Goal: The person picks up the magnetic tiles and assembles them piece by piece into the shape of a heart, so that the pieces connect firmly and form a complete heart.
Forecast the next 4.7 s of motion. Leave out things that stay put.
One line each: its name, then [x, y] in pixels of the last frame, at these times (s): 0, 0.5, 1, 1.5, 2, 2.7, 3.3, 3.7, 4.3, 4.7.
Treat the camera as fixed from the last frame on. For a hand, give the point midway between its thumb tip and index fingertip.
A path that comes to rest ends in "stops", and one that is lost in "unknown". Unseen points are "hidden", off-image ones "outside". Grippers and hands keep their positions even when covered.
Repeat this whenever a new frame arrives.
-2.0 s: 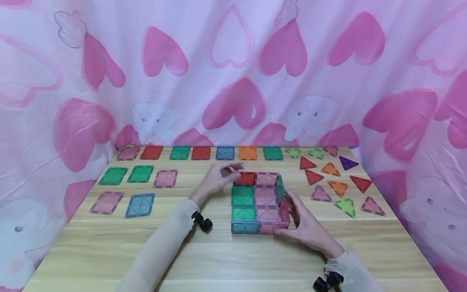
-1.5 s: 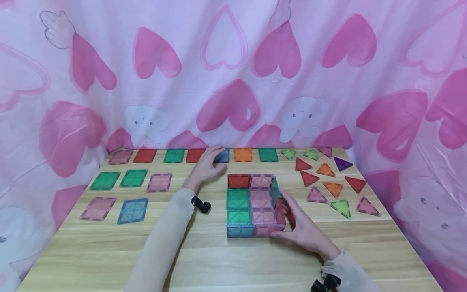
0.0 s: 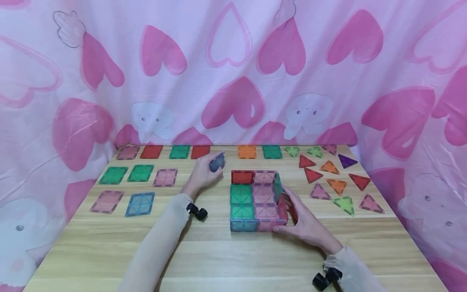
blue square tile: [217, 162] [211, 180] [220, 186] stops
pink square tile: [166, 178] [166, 178] [166, 178] [166, 178] [166, 178] [167, 177] [185, 186] [201, 192] [220, 208] [221, 209]
left hand: [223, 160] [222, 182] [230, 189] [226, 186] [224, 186] [176, 173] [194, 186] [202, 188] [219, 206] [218, 201]
right hand: [279, 206] [279, 206] [273, 205] [269, 203] stops

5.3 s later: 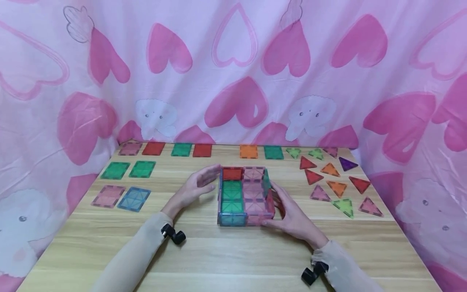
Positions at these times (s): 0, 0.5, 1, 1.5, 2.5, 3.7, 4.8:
green square tile: [274, 152] [274, 152] [274, 152] [274, 152] [272, 163] [250, 177] [250, 177]
right hand: [266, 202] [267, 191] [281, 171] [278, 158] [274, 163] [261, 160] [261, 167]

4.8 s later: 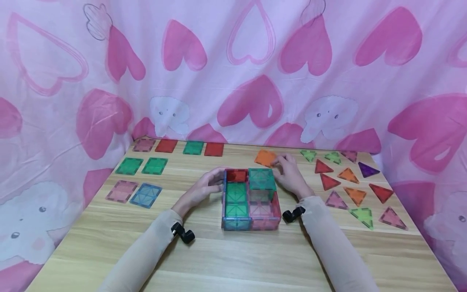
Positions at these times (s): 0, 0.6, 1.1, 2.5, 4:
orange square tile: [266, 158] [278, 161] [273, 163] [266, 201] [267, 204]
left hand: [228, 180] [228, 180] [227, 179] [229, 179] [219, 162]
right hand: [274, 169] [281, 160] [279, 162] [274, 194] [276, 205]

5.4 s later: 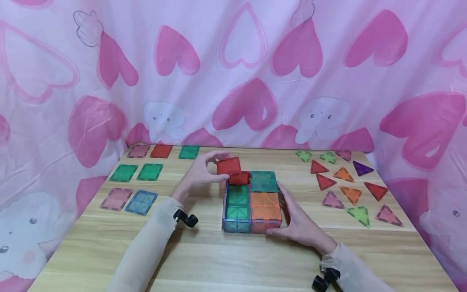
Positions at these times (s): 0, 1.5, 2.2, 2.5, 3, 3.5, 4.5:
orange square tile: [266, 206] [266, 206] [266, 206] [266, 206] [266, 206] [266, 206] [263, 196]
red square tile: [228, 166] [238, 180] [238, 180] [238, 180] [238, 180] [238, 180] [235, 174]
green square tile: [188, 152] [192, 154] [202, 166] [202, 168] [214, 178] [234, 203] [236, 197]
left hand: [230, 165] [197, 161] [202, 165] [203, 166] [213, 177] [237, 204] [233, 197]

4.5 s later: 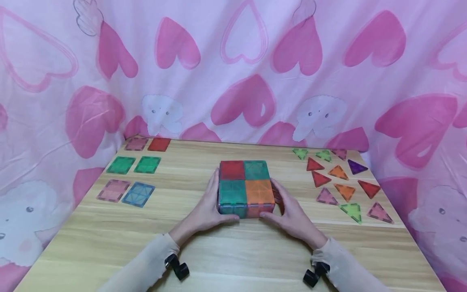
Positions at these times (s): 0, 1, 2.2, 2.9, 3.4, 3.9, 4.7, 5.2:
magnetic tile box: [246, 189] [236, 171] [204, 151] stops
green square tile: [257, 170] [248, 155] [217, 136] stops
orange square tile: [259, 191] [249, 173] [215, 151] stops
red square tile: [232, 170] [225, 155] [196, 135] stops
green square tile: [233, 191] [224, 173] [192, 150] stops
pink triangle tile: [326, 197] [326, 197] [324, 198] [304, 195] [262, 191] [255, 192] [253, 192] [245, 186]
left hand: [230, 192] [222, 177] [192, 155] [183, 148] [228, 157] [251, 185] [253, 193] [248, 185]
right hand: [266, 197] [257, 183] [318, 189] [309, 199] [267, 196] [265, 196] [321, 181] [312, 184]

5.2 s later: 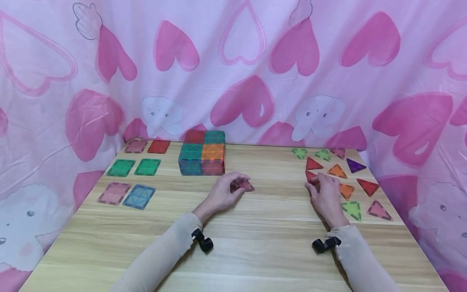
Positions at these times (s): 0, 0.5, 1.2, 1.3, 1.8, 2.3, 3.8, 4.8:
red triangle tile: [312, 178] [308, 180] [259, 188] stops
light green triangle tile: [352, 209] [352, 209] [352, 209] [352, 209] [352, 209] [352, 209] [352, 209] [329, 209]
right hand: [312, 184] [306, 179] [258, 189] [259, 189] [259, 189] [260, 188] [321, 192] [331, 218]

